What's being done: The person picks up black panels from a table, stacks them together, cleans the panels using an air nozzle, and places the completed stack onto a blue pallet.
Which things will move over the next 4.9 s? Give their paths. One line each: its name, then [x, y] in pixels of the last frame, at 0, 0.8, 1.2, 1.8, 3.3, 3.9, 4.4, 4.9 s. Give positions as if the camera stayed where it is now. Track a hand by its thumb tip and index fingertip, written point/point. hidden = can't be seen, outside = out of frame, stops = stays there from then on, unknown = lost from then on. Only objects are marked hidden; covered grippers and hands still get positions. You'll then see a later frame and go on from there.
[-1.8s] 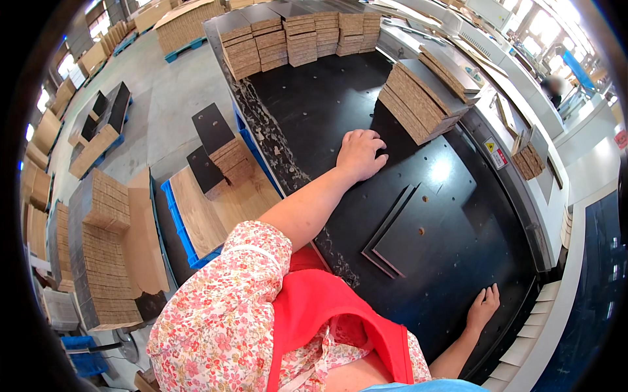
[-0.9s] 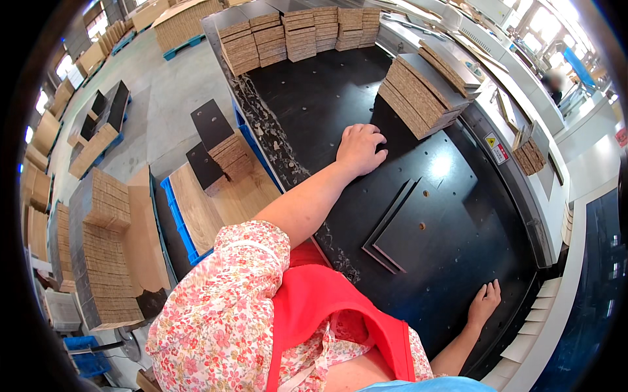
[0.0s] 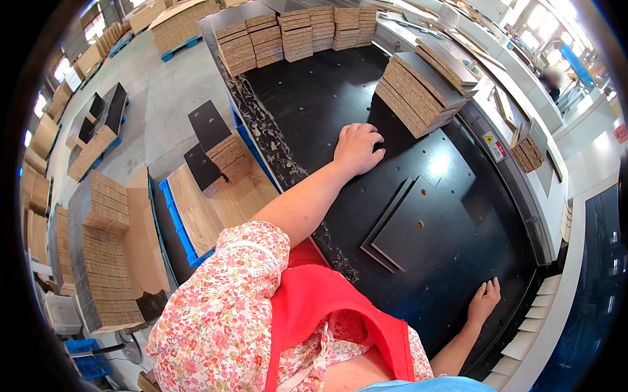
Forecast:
pair of black drilled panels: [402, 224] [402, 224] [402, 224] [402, 224] [402, 224] [402, 224] [402, 224] [415, 230]
left hand: [382, 151]/[379, 141] [381, 151]/[379, 141] [381, 151]/[379, 140] [381, 152]/[379, 141] [379, 148]/[377, 140] [374, 144]/[372, 136] [377, 156]/[374, 141] [398, 282]/[420, 242]

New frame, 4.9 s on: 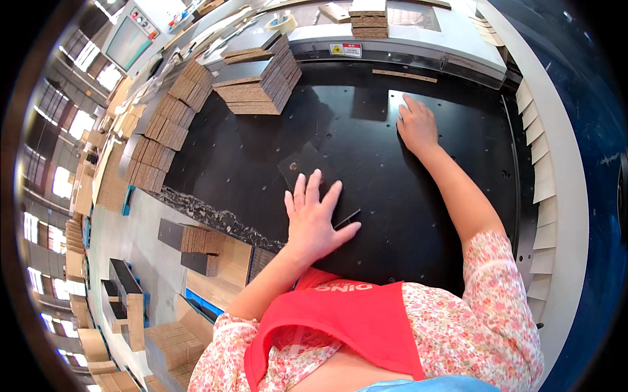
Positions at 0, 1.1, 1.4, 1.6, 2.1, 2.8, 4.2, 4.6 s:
pair of black drilled panels: [314, 181] [264, 177] [248, 162] [247, 164] [246, 162] [253, 169] [259, 168] [258, 173]
black drilled panel: [404, 72] [307, 127] [266, 166] [263, 169] [258, 171] [246, 171] [255, 165] [256, 165]
plain black panel: [251, 42] [251, 42] [251, 42] [251, 42] [265, 44] [312, 83] [408, 160] [409, 159]
left hand: [352, 227]/[336, 184] [286, 224]/[257, 179] [284, 209]/[250, 173] [279, 203]/[257, 178] [292, 203]/[255, 184] [269, 202]/[238, 182] [262, 201]/[237, 181] [255, 207]/[234, 186]
right hand: [400, 117]/[400, 109] [342, 136]/[335, 134] [300, 162]/[293, 159] [282, 108]/[275, 93] [267, 80]/[279, 56] [342, 81]/[319, 99] [395, 209]/[399, 197] [373, 211]/[376, 197]

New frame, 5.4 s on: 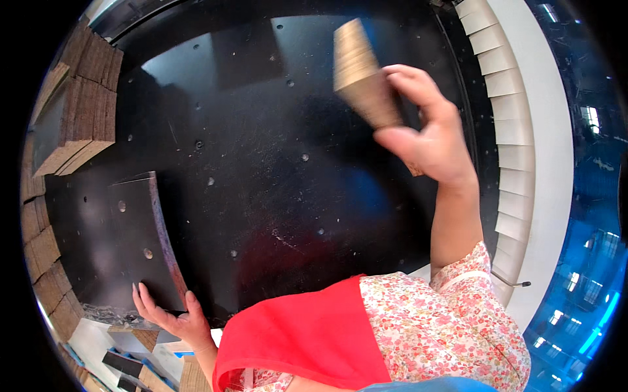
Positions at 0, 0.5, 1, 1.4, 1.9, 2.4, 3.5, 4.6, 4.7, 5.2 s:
pair of black drilled panels: [151, 242] [149, 241] [149, 240] [148, 239] [147, 239] [141, 242] [132, 240] [144, 237] [142, 240] [140, 241]
black drilled panel: [144, 243] [142, 241] [143, 240] [141, 240] [141, 241] [136, 243] [126, 242] [141, 238] [140, 241] [138, 242]
plain black panel: [368, 88] [455, 114] [416, 107] [402, 95] [420, 51] [457, 5] [551, 58] [532, 282] stops
left hand: [185, 288]/[138, 283] [180, 287]/[136, 283] [181, 286]/[137, 281] [181, 285]/[136, 281] [179, 285]/[135, 282] [174, 286]/[135, 285] [166, 283]/[130, 282] [178, 272]/[135, 276] [178, 273]/[134, 277] [177, 266]/[130, 277]
right hand: [384, 137]/[387, 83] [500, 112]/[439, 66] [458, 114]/[457, 96] [403, 122]/[402, 110] [397, 77]/[401, 68] [411, 13]/[416, 14] outside/[421, 9] [387, 13]/[406, 19] [390, 24]/[406, 26] [389, 75]/[401, 67]

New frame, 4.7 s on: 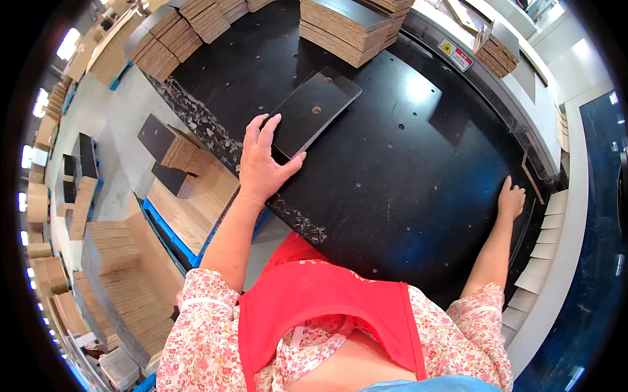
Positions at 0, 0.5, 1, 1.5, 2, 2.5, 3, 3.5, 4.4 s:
right hand: [509, 178]/[515, 188] [488, 203]/[496, 206] [486, 201]/[494, 202] [484, 202]/[493, 203] [480, 200]/[488, 201] unknown

